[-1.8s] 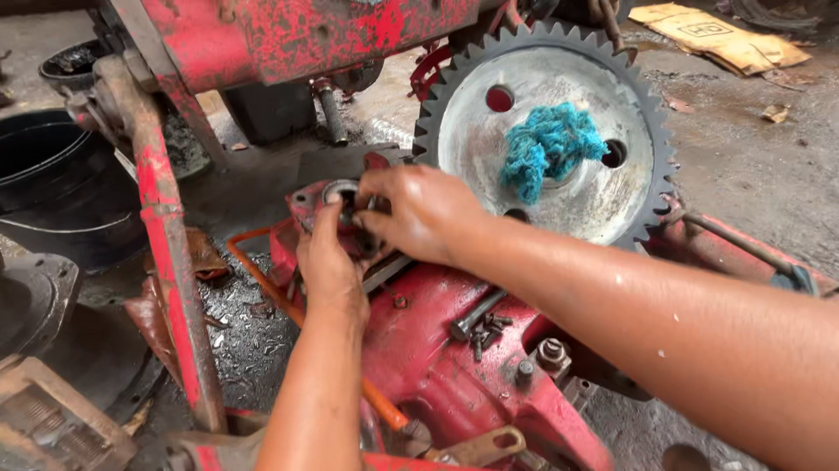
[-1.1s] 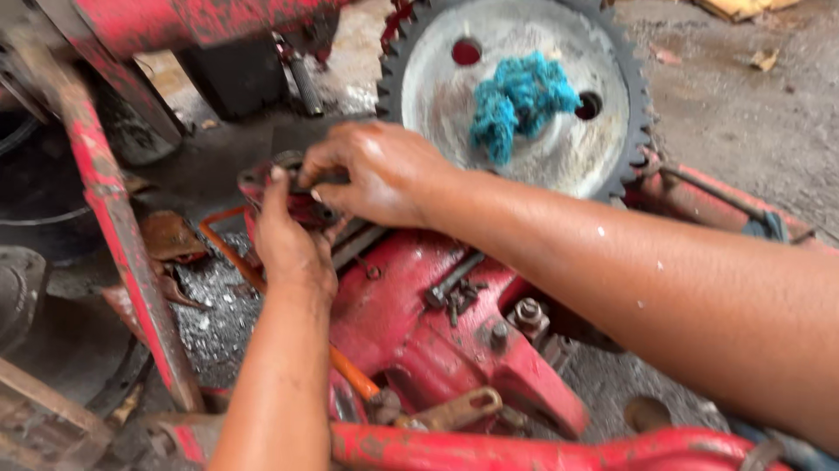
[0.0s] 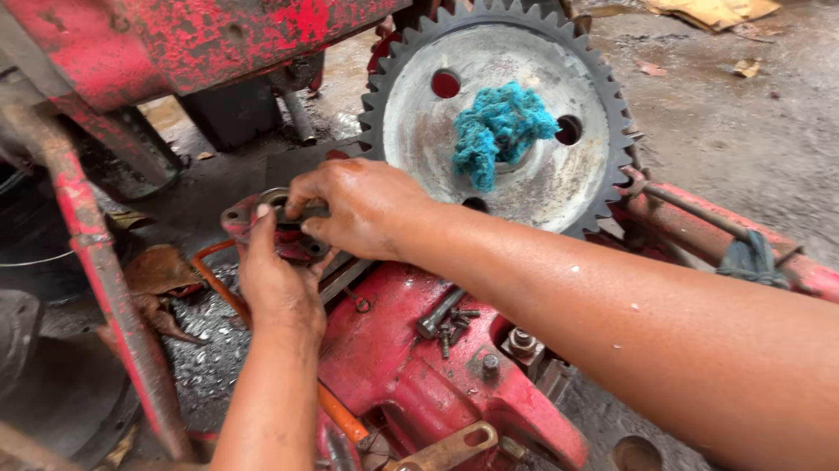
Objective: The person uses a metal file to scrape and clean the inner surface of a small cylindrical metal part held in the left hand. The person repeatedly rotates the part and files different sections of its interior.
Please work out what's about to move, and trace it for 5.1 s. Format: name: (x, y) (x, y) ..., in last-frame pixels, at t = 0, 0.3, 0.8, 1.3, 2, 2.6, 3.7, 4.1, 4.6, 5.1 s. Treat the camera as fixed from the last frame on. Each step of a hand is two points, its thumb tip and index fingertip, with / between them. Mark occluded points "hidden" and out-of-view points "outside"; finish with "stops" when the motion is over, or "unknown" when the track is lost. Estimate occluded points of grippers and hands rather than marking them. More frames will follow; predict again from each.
small flat metal file: (305, 217) (306, 215) (298, 224) (313, 214) (300, 217) (297, 241) (332, 216) (318, 228) (327, 193) (324, 200)
left hand: (260, 212)/(263, 201) (265, 210)/(276, 198) (262, 214)/(271, 203) (260, 208)/(292, 203) (209, 221)/(277, 197) (189, 229)/(255, 193) (245, 220)/(271, 209) (244, 221)/(267, 209) (242, 223)/(272, 205) (236, 227)/(262, 208)
right hand: (314, 234)/(301, 216) (311, 230)/(296, 213) (306, 234)/(294, 215) (321, 229)/(309, 216) (310, 233)/(304, 220) (304, 256)/(303, 238) (338, 232)/(320, 208) (335, 234)/(310, 218) (330, 186)/(344, 197) (323, 196)/(340, 208)

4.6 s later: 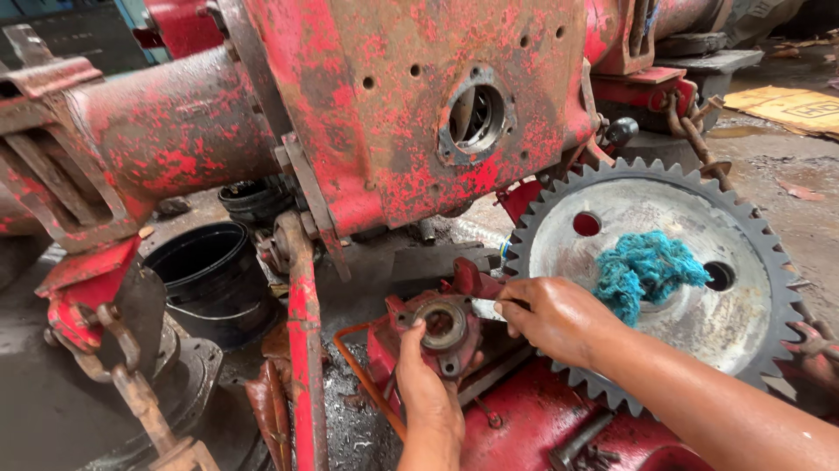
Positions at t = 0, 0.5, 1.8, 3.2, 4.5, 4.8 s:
small flat metal file: (493, 310) (488, 315) (467, 349) stops
right hand: (498, 306)/(505, 315) (490, 313)/(499, 324) (470, 341)/(480, 363) (474, 346)/(479, 366) (475, 344)/(482, 363) (473, 345)/(474, 363)

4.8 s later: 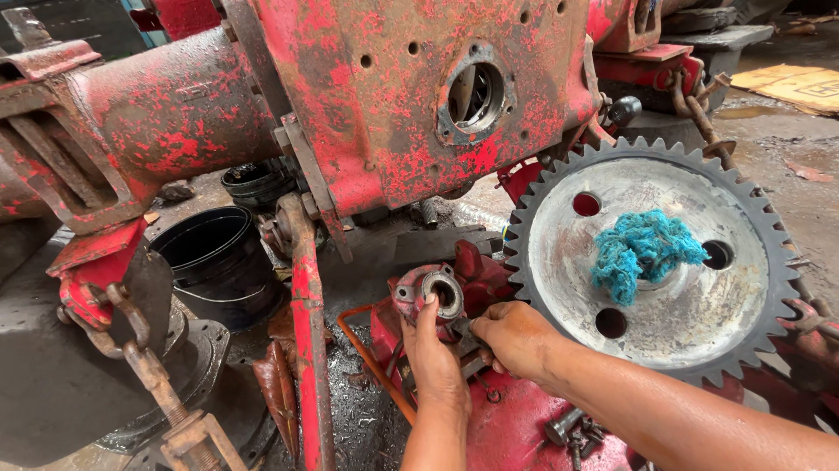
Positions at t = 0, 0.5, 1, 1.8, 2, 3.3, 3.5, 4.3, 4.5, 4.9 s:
small flanged cylindrical metal housing: (434, 296) (432, 298) (439, 306) (457, 312) (469, 316) (474, 317) (470, 320) (440, 316) (450, 311) (445, 322)
small flat metal file: (469, 332) (472, 333) (473, 333) (499, 282) (490, 279) (498, 287) (478, 307) (487, 279) (489, 272) (491, 279)
left hand: (428, 297)/(424, 282) (422, 300)/(421, 285) (407, 299)/(435, 283) (438, 288)/(439, 278) (460, 291)/(464, 283) (422, 289)/(441, 291) (417, 289)/(440, 288) (392, 300)/(432, 287) (417, 294)/(467, 302) (403, 302)/(455, 295)
right hand: (473, 324)/(474, 342) (474, 327)/(483, 348) (472, 332)/(488, 332) (497, 283)/(499, 275) (495, 281)/(491, 275) (485, 293)/(493, 278) (479, 311)/(477, 292) (472, 285)/(486, 306) (453, 276)/(475, 270) (450, 310)/(468, 302)

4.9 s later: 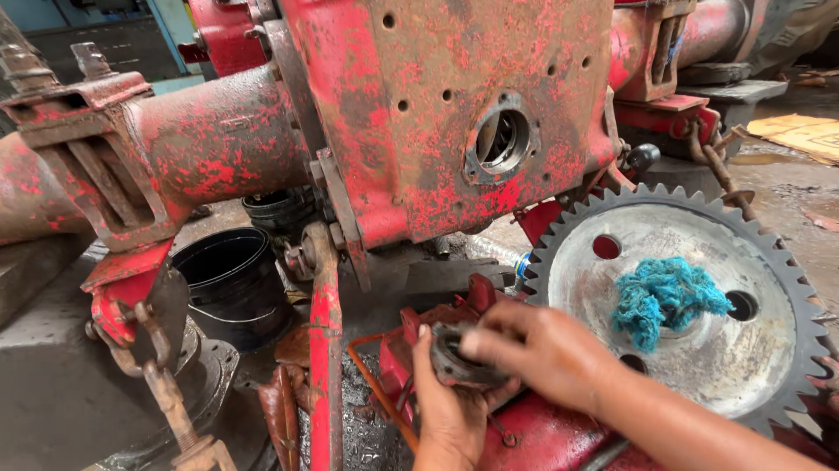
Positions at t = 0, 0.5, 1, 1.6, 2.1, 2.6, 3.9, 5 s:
small flanged cylindrical metal housing: (463, 356) (471, 358) (482, 356) (483, 362) (483, 347) (485, 367) (490, 365) (494, 365)
small flat metal file: (511, 315) (513, 324) (502, 331) (491, 333) (499, 340) (508, 347) (508, 341) (512, 346)
left hand: (422, 333)/(474, 329) (421, 331)/(459, 312) (442, 323)/(480, 325) (452, 326)/(488, 329) (464, 335)/(479, 321) (452, 338)/(480, 335) (461, 334)/(479, 332) (469, 335)/(489, 342)
right hand: (471, 346)/(487, 338) (502, 338)/(505, 311) (520, 347)/(509, 322) (502, 346)/(494, 333) (508, 337)/(509, 319) (513, 347)/(500, 327) (510, 349)/(507, 330) (519, 355)/(518, 343)

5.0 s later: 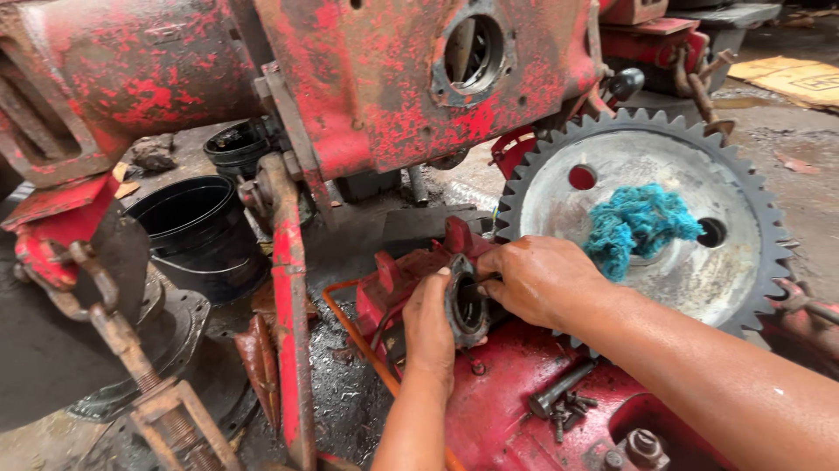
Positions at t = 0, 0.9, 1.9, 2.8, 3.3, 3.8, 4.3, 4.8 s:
small flanged cylindrical metal housing: (465, 302) (451, 292) (463, 297) (467, 296) (461, 297) (459, 300) stops
small flat metal file: (484, 283) (481, 315) (475, 278) (489, 279) (480, 280) (477, 283) (469, 298) (474, 284)
left hand: (440, 273)/(461, 280) (418, 274)/(441, 270) (418, 274)/(462, 268) (431, 270)/(458, 261) (431, 271)/(453, 259) stops
right hand: (490, 291)/(490, 279) (476, 303)/(487, 318) (479, 268)/(488, 265) (496, 282)/(488, 266) (480, 287)/(477, 267) (481, 293)/(484, 272) (472, 293)/(481, 291) (472, 291)/(479, 275)

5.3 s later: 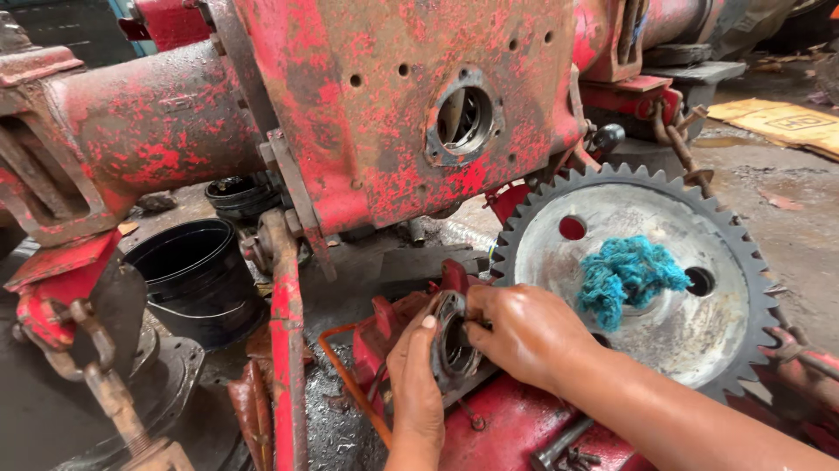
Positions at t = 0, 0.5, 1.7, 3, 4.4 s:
small flanged cylindrical metal housing: (452, 340) (451, 342) (441, 340) (386, 339) (441, 341)
small flat metal file: hidden hidden (488, 299) hidden (475, 310)
left hand: (426, 320)/(442, 299) (425, 322)/(439, 300) (402, 323)/(430, 312) (358, 327)/(382, 324) (399, 322)/(429, 312)
right hand: (471, 334)/(472, 314) (471, 338)/(476, 326) (489, 302)/(494, 305) (474, 378)/(465, 367) (498, 307)/(493, 313)

